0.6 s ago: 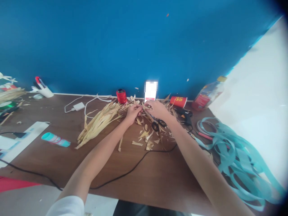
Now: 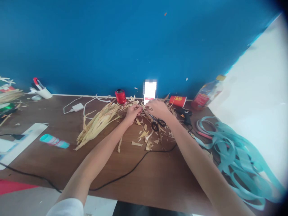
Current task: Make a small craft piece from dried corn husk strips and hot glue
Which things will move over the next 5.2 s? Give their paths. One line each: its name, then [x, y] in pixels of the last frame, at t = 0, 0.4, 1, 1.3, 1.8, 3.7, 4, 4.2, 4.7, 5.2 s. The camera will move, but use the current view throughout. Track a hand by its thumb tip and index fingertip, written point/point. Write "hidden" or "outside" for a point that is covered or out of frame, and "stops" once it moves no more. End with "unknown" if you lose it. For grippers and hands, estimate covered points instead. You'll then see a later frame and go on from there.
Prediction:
black hot glue gun: [183, 114] [183, 114] [183, 114] [183, 114] [183, 114] [183, 114] [184, 111] [182, 109] [183, 100] [177, 96]
right hand: [148, 108]/[147, 109] [147, 109]/[146, 108] [145, 110]/[144, 106] [146, 108]/[145, 108] [147, 108]/[146, 109] [201, 95]/[193, 98] [185, 111]/[190, 111] [180, 116]/[185, 113] [182, 104]/[183, 103] [174, 104]/[177, 98]

